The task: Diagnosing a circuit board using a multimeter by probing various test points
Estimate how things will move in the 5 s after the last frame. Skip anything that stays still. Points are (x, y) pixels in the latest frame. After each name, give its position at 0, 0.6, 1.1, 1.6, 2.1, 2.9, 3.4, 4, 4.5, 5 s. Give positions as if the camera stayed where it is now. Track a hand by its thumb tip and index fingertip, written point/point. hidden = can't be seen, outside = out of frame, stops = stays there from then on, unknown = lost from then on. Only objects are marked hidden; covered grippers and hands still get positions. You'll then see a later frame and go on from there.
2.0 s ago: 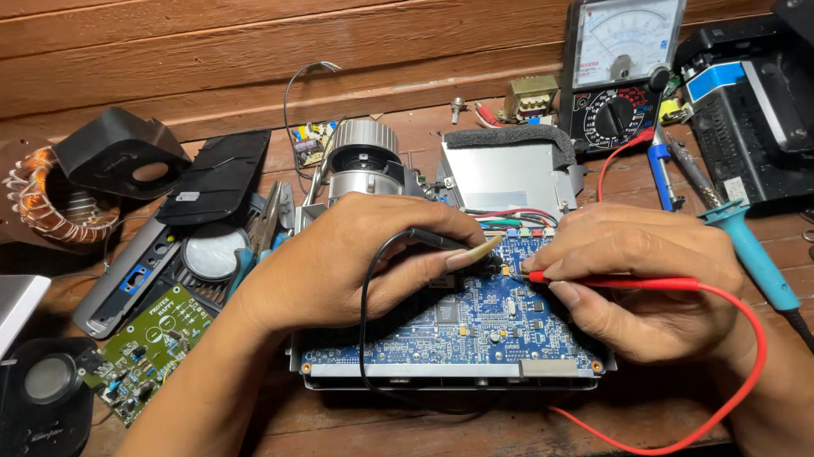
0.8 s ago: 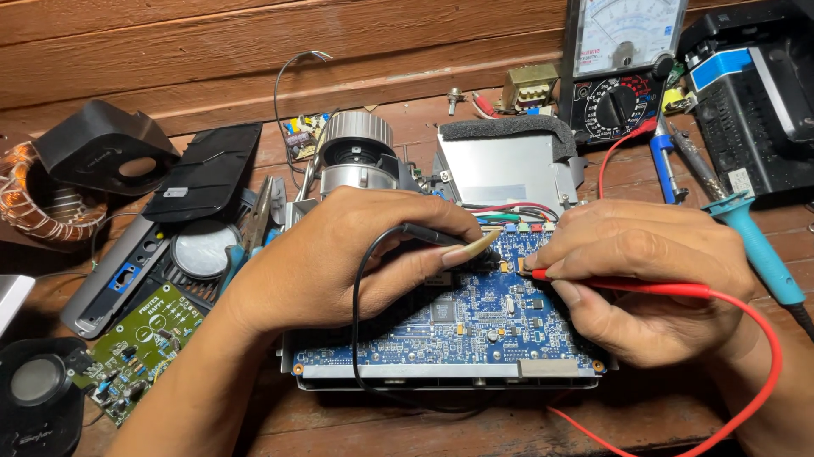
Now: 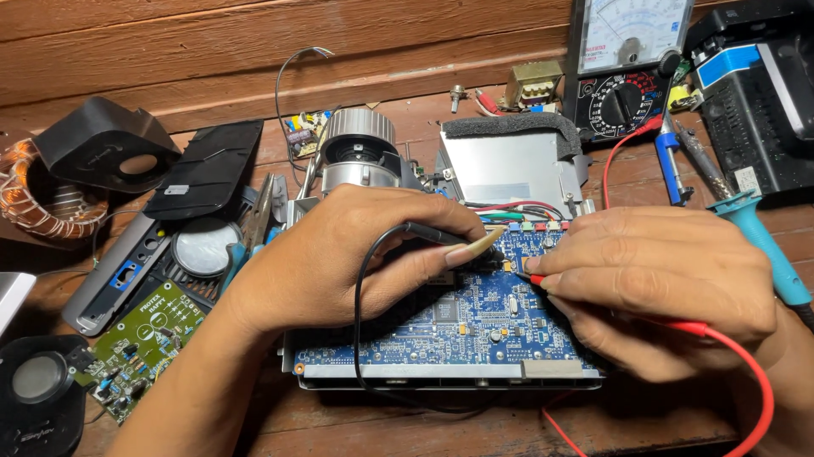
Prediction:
red multimeter probe: (626, 312) (603, 321) (612, 322) (613, 320) (613, 319) (616, 316) (616, 312) (634, 249) (617, 236) (615, 235)
black multimeter probe: (449, 239) (448, 239) (447, 238) (448, 239) (448, 241) (449, 241) (447, 241) (405, 165) (392, 165) (396, 170)
left hand: (458, 255)/(483, 237) (458, 257)/(480, 238) (457, 256)/(479, 238) (453, 254)/(483, 236) (461, 257)/(483, 239) (457, 258)/(483, 240) (453, 259)/(483, 236) (418, 173)/(440, 156) (413, 169)/(434, 157) (417, 176)/(434, 163)
right hand: (556, 297)/(538, 286) (555, 310)/(539, 293) (558, 312)/(536, 291) (554, 308)/(537, 291) (554, 307)/(534, 289) (555, 301)/(537, 288) (556, 298)/(540, 287) (569, 254)/(560, 253) (562, 244)/(554, 253) (562, 242)/(551, 257)

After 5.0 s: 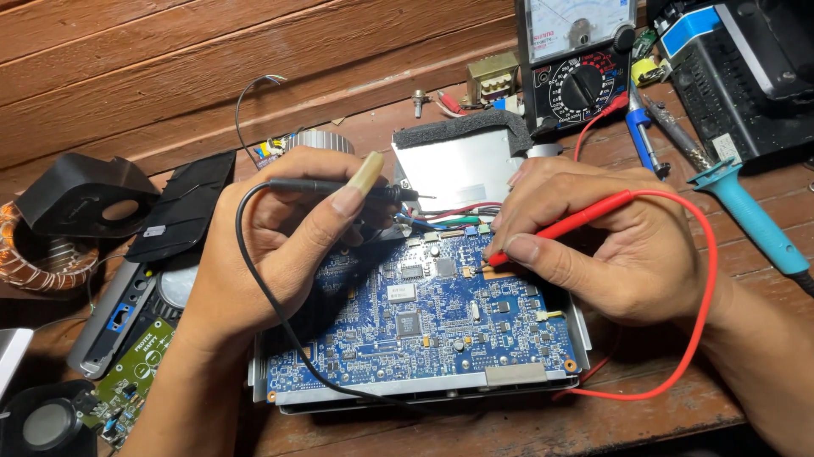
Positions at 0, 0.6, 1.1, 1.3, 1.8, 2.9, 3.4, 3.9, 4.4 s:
black multimeter probe: (336, 189) (337, 190) (337, 190) (335, 191) (338, 191) (386, 266) (386, 270) (411, 322) (417, 335)
left hand: (355, 192)/(376, 176) (356, 193)/(377, 177) (356, 195)/(377, 178) (359, 196)/(377, 183) (359, 196)/(377, 183) (403, 276)/(419, 262) (405, 281)/(425, 269) (423, 313)/(437, 298) (436, 328)/(445, 319)

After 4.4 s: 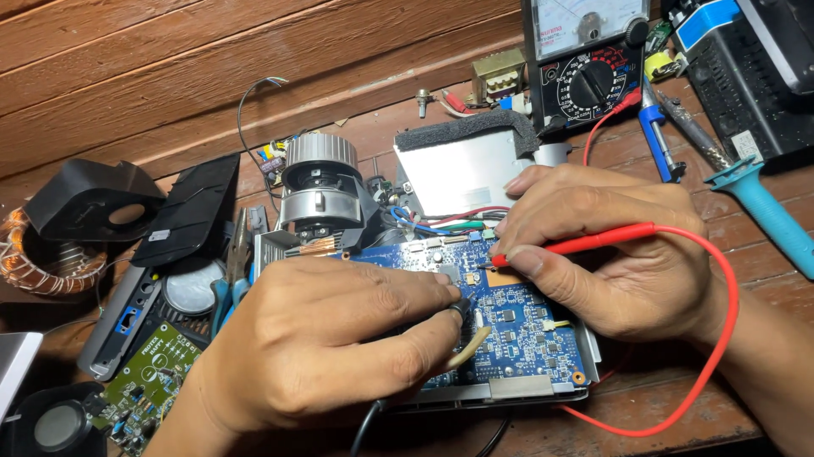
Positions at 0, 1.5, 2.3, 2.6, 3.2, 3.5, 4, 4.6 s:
red multimeter probe: (572, 245) (572, 245) (569, 244) (570, 244) (571, 244) (567, 242) (586, 241) (627, 214)
black multimeter probe: (421, 347) (462, 303) (463, 303) (463, 303) (463, 303) (462, 301) (418, 335) (381, 238)
left hand: (440, 341)/(450, 330) (443, 343)/(460, 323) (443, 343)/(464, 323) (440, 342)/(463, 320) (441, 340)/(462, 321) (436, 338)/(461, 319) (419, 330)/(454, 304) (397, 250)/(423, 226)
right hand: (507, 250)/(509, 265) (512, 251)/(510, 263) (507, 255)/(505, 267) (510, 254)/(507, 266) (510, 250)/(508, 265) (506, 250)/(504, 266) (526, 238)/(518, 261) (549, 227)/(541, 209)

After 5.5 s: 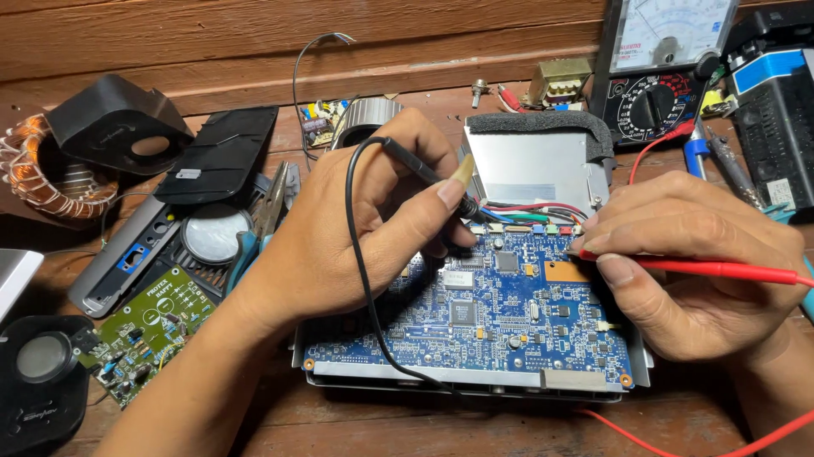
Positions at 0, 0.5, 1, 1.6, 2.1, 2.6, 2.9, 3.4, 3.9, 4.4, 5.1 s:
red multimeter probe: (684, 265) (675, 247) (679, 243) (697, 317) (693, 309) stops
black multimeter probe: (427, 176) (436, 184) (461, 207) (518, 209) (516, 211) (518, 211) (517, 213) (520, 215) (521, 223) stops
left hand: (461, 185)/(451, 193) (468, 193)/(455, 190) (487, 231)/(489, 212) (543, 235)/(539, 222) (533, 233)/(534, 219) (537, 234)/(542, 218) (533, 235)/(544, 221) (534, 238)/(545, 224) (536, 248)/(546, 231) stops
right hand: (607, 251)/(599, 242) (591, 246)/(580, 237) (602, 224)/(592, 220) (628, 286)/(627, 275) (628, 280)/(624, 272) stops

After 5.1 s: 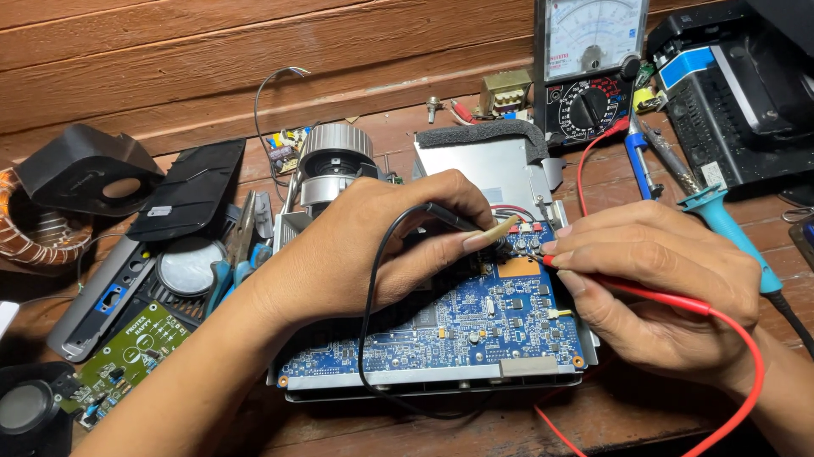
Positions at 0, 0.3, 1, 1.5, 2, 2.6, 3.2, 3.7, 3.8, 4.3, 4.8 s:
red multimeter probe: (623, 287) (624, 287) (635, 305) (635, 299) (633, 298) (637, 296) (641, 292) (653, 286) (657, 294) (605, 277) (641, 261)
black multimeter probe: (462, 223) (462, 224) (475, 241) (479, 244) (479, 246) (476, 247) (457, 227) (411, 315) (453, 336) (354, 257) (309, 250)
left hand: (477, 243)/(488, 230) (478, 242)/(487, 231) (488, 261)/(505, 239) (488, 261)/(505, 243) (493, 263)/(507, 245) (495, 267)/(508, 249) (474, 247)/(498, 221) (437, 323)/(458, 291) (482, 347)/(489, 323) (371, 270)/(384, 249) (333, 253)/(338, 237)
right hand: (570, 269)/(561, 265) (572, 273)/(563, 265) (580, 283)/(565, 265) (575, 277)/(566, 262) (577, 278)/(565, 263) (577, 278)/(564, 264) (584, 276)/(575, 261) (589, 285)/(579, 269) (594, 292)/(581, 272) (544, 270)/(532, 272) (590, 257)/(577, 260)

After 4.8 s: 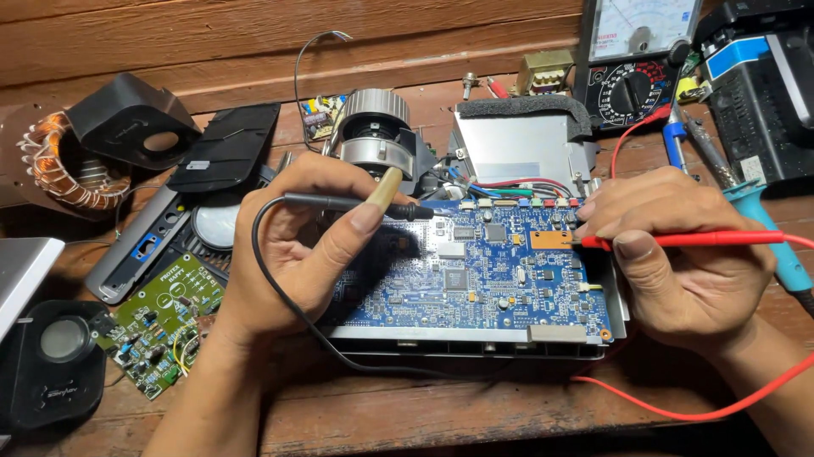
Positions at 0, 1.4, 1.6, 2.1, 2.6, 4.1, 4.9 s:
red multimeter probe: (679, 240) (621, 213) (605, 231) (605, 232) (606, 231) (660, 257) (658, 255)
black multimeter probe: (352, 204) (358, 238) (384, 269) (337, 227) (335, 275) stops
left hand: (376, 209)/(380, 196) (387, 247)/(397, 229) (408, 282)/(420, 262) (362, 235)/(369, 220) (365, 266)/(368, 266) stops
right hand: (626, 233)/(611, 238) (568, 219)/(548, 198) (558, 246)/(538, 225) (557, 242)/(537, 222) (559, 241)/(536, 224) (600, 262)/(581, 266) (599, 263)/(577, 266)

